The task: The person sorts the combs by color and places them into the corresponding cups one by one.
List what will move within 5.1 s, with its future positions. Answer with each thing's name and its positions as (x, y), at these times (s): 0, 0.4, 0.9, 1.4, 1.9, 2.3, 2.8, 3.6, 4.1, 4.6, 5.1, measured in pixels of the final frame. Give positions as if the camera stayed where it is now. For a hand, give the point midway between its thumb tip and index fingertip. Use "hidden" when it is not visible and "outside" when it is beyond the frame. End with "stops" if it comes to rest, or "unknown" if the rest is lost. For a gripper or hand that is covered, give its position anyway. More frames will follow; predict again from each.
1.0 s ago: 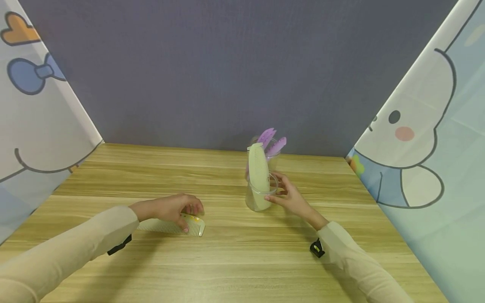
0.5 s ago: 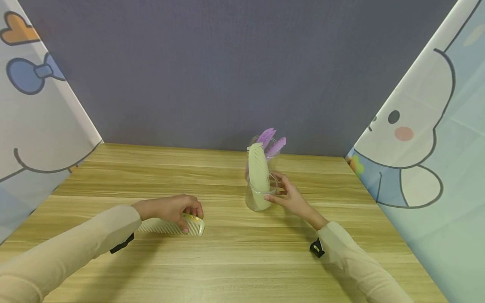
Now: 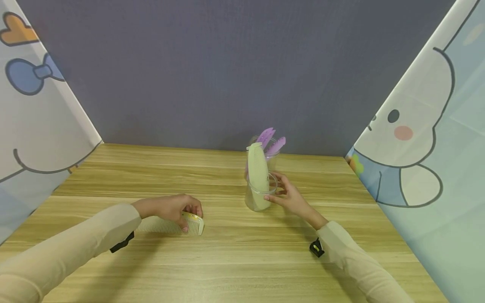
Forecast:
cream comb with yellow decoration: (170, 226) (169, 224) (168, 219) (170, 211) (177, 199) (189, 190) (209, 177) (232, 149) (247, 143) (255, 154) (257, 164)
left hand: (189, 231) (189, 226) (188, 219) (193, 206) (199, 187) (205, 169) (216, 150) (226, 120) (239, 115) (250, 126) (254, 137)

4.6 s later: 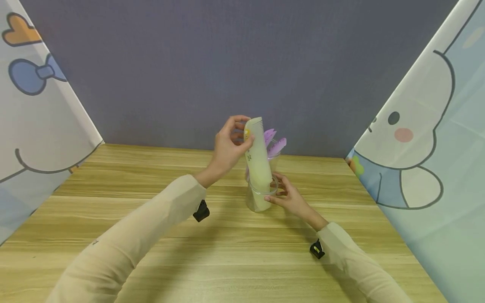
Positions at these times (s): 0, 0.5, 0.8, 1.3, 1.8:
cream comb with yellow decoration: (257, 155) (259, 165) (259, 169) (259, 176) (259, 177)
left hand: (251, 127) (255, 138) (256, 142) (257, 149) (257, 151)

